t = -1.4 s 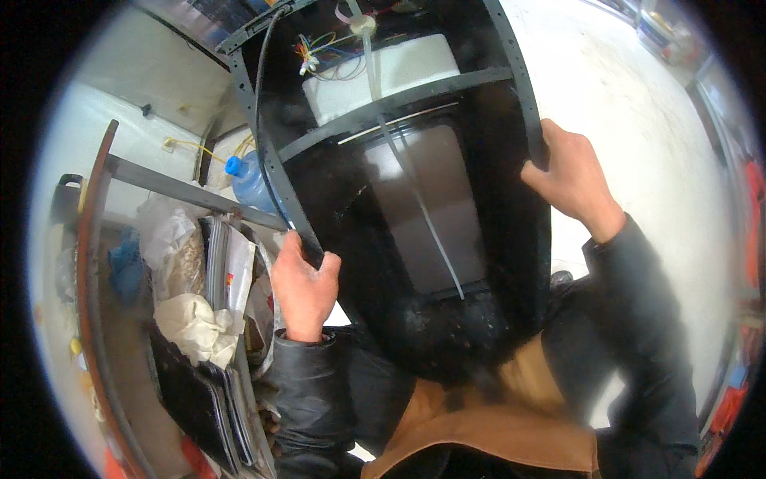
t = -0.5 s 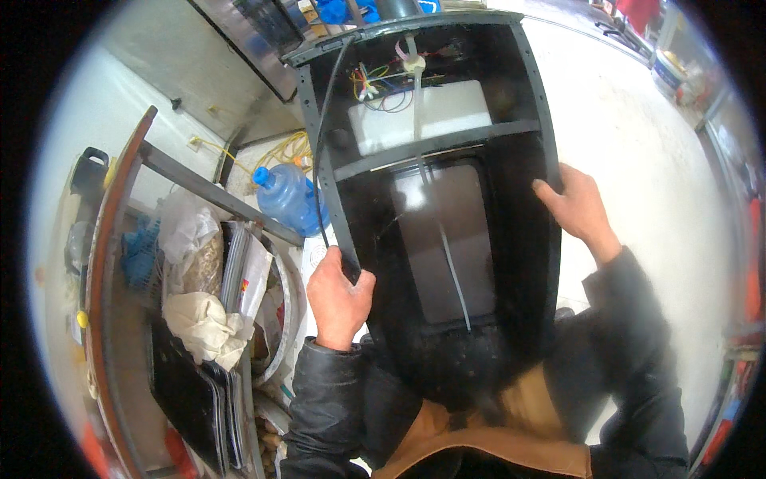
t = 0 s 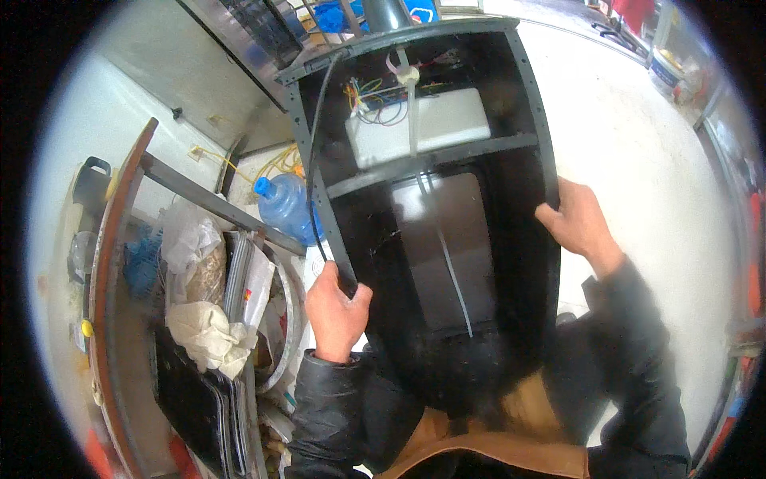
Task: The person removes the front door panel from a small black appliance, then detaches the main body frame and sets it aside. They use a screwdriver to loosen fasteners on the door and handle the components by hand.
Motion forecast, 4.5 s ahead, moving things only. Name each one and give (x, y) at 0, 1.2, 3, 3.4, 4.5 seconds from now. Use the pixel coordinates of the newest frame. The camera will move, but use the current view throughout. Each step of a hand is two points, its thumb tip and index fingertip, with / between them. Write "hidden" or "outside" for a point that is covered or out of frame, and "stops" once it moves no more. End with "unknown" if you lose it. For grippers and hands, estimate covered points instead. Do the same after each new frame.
black water dispenser cabinet: (431, 204) (446, 201) (451, 193) stops
right hand: (543, 205)/(550, 195) (555, 227)/(564, 217) (549, 228)/(564, 220) stops

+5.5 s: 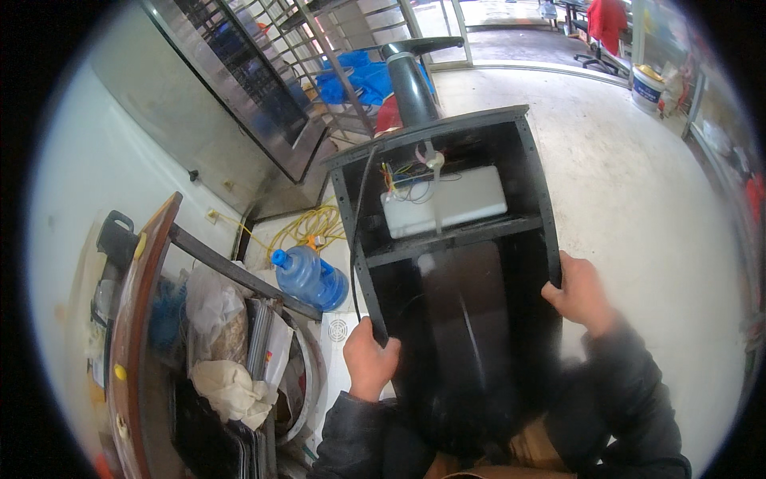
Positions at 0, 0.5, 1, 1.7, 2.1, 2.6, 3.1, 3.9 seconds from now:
black water dispenser cabinet: (455, 266) (482, 261) (478, 265) (503, 270) (549, 264) (531, 271) (534, 246) (481, 287)
left hand: (392, 338)/(377, 334) (410, 314)/(396, 306) (409, 323)/(393, 316) (417, 313)/(403, 305) (452, 278)/(442, 263) (479, 270)/(458, 254) (646, 213)/(630, 202) (585, 162)/(564, 163)
right hand: (547, 285)/(556, 274) (566, 279)/(576, 272) (568, 284)/(575, 276) (585, 295)/(595, 286) (608, 313)/(620, 307) (594, 329)/(610, 322) (586, 324)/(605, 317) (512, 417)/(532, 401)

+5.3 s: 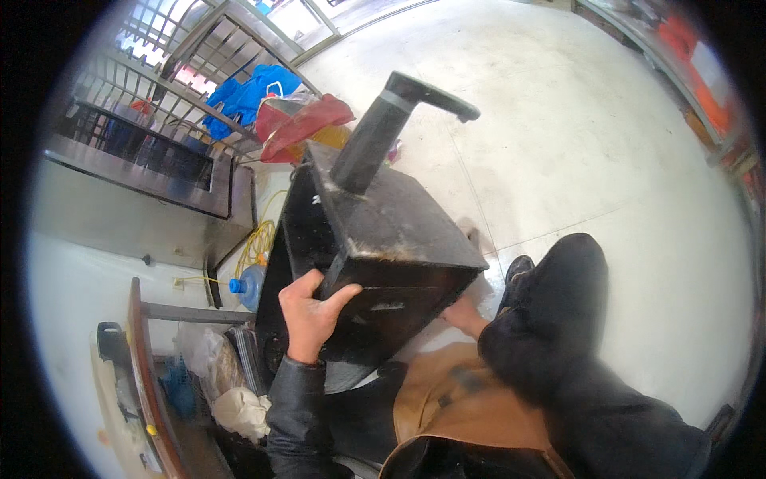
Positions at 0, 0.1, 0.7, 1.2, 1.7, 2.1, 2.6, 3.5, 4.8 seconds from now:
black water dispenser cabinet: (371, 263) (377, 260) (387, 219) (276, 274) (259, 290) (264, 274) (259, 265) (261, 263) (264, 278)
black upper door with tinted window: hidden hidden hidden hidden hidden (285, 237) (285, 237) (285, 237) (440, 115)
black solid lower door: hidden hidden hidden (415, 189) (358, 179) (374, 246) (387, 265) (407, 278) (388, 297)
left hand: (349, 289)/(317, 299) (355, 280)/(320, 290) (320, 314)/(289, 307) (233, 358)/(234, 333) (238, 358)/(251, 342) (223, 339)/(239, 337) (208, 340)/(217, 324) (236, 331)/(247, 331) (340, 345)/(335, 341)
right hand: (440, 300)/(439, 295) (451, 286)/(446, 280) (476, 228)/(470, 216) (385, 221)/(370, 200) (384, 219)/(374, 208) (387, 240)/(379, 220) (362, 266)/(354, 232) (367, 287)/(364, 255) (306, 73)/(310, 88)

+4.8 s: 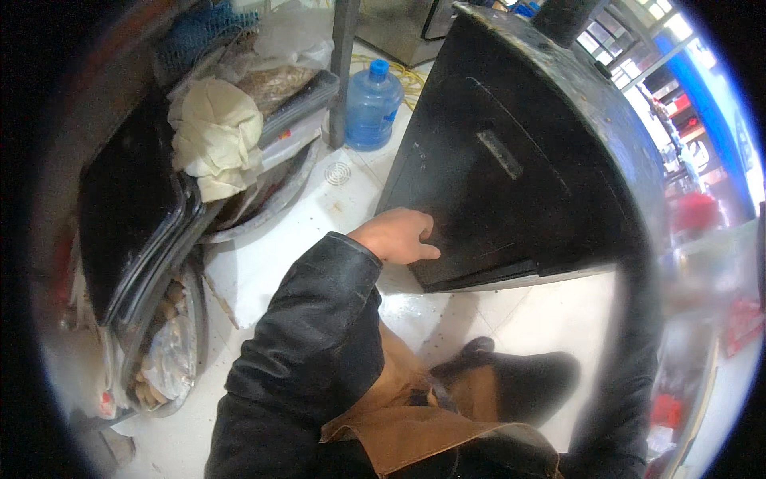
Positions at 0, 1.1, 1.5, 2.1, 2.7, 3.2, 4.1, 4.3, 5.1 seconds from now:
black upper door with tinted window: (634, 281) (610, 307) (603, 313) (581, 299) (564, 282) (565, 283) (569, 286) (565, 291) (559, 301)
left hand: (434, 254)/(419, 238) (462, 263)/(451, 238) (425, 247)/(413, 225) (430, 243)/(414, 224) (193, 74)/(180, 56) unknown
right hand: (657, 179)/(633, 166) (644, 362)/(635, 346) (578, 376)/(585, 354) (570, 363)/(588, 350) (570, 340)/(577, 331) (565, 339)/(571, 330) (566, 340)/(568, 331) (567, 343)/(569, 334) (570, 350)/(569, 340)

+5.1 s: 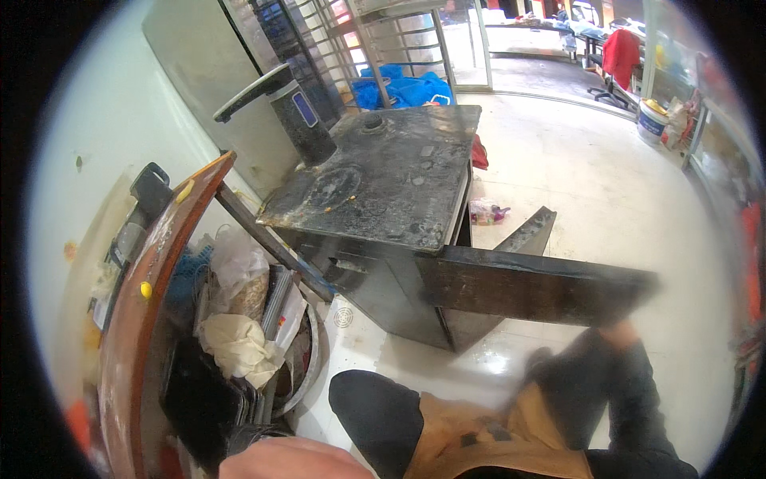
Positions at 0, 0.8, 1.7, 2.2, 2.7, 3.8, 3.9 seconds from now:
black upper door with tinted window: (539, 287) (552, 268) (552, 269) (548, 282) (529, 343) (491, 314) (482, 310)
yellow and black screwdriver: (144, 290) (144, 290) (151, 284) (149, 318) (249, 331) (629, 230) (633, 244)
left hand: outside (128, 358)/(124, 355) (160, 289)/(149, 272) (161, 324)/(137, 307) (256, 354)/(226, 332) (628, 289)/(650, 248) (617, 285)/(636, 241)
right hand: (592, 309)/(588, 300) (597, 294)/(595, 288) (594, 294)/(593, 290) (591, 298)/(590, 294) (578, 352)/(578, 339) (652, 242)/(615, 217) (650, 238)/(616, 221)

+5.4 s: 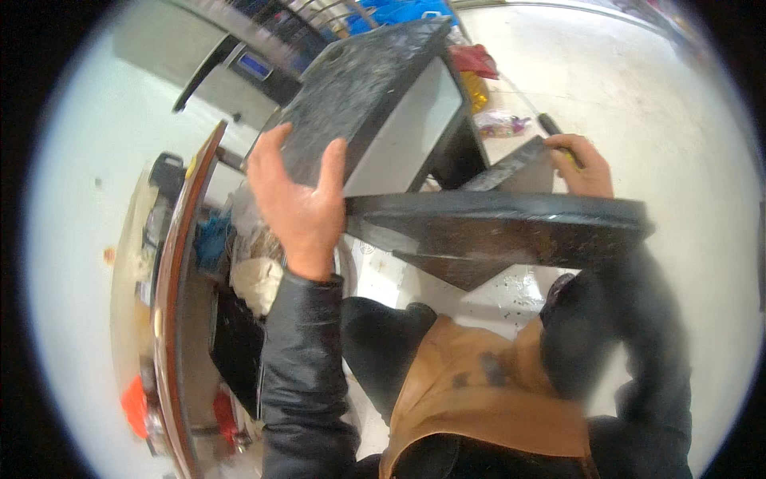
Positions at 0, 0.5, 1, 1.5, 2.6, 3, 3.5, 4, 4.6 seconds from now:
black water dispenser cabinet: (377, 138) (369, 141) (371, 145) (405, 116) (394, 119) (393, 138) stops
black upper door with tinted window: (497, 228) (497, 228) (497, 228) (497, 228) (441, 221) (410, 297) (357, 323) (360, 318) (364, 313)
black solid lower door: (509, 186) (459, 246) (459, 246) (459, 246) (459, 246) (459, 246) (471, 232) (468, 210) (462, 207)
yellow and black screwdriver: (552, 128) (529, 77) (482, 90) (517, 109) (574, 159) (545, 232) (570, 168) (546, 131) (545, 126)
left hand: (338, 150)/(290, 133) (322, 209)/(296, 196) (313, 214)/(297, 190) (287, 190)/(301, 169) (329, 219)/(317, 199) (351, 278)/(346, 221) (335, 294)/(324, 286) (345, 301)/(329, 284) (331, 268)/(317, 238)
right hand: (554, 153)/(549, 142) (515, 103)/(521, 85) (463, 102)/(474, 94) (502, 119)/(513, 108) (552, 214)/(562, 182) (517, 277)/(537, 257) (541, 205)/(555, 182) (519, 153)/(534, 141) (512, 142)/(526, 127)

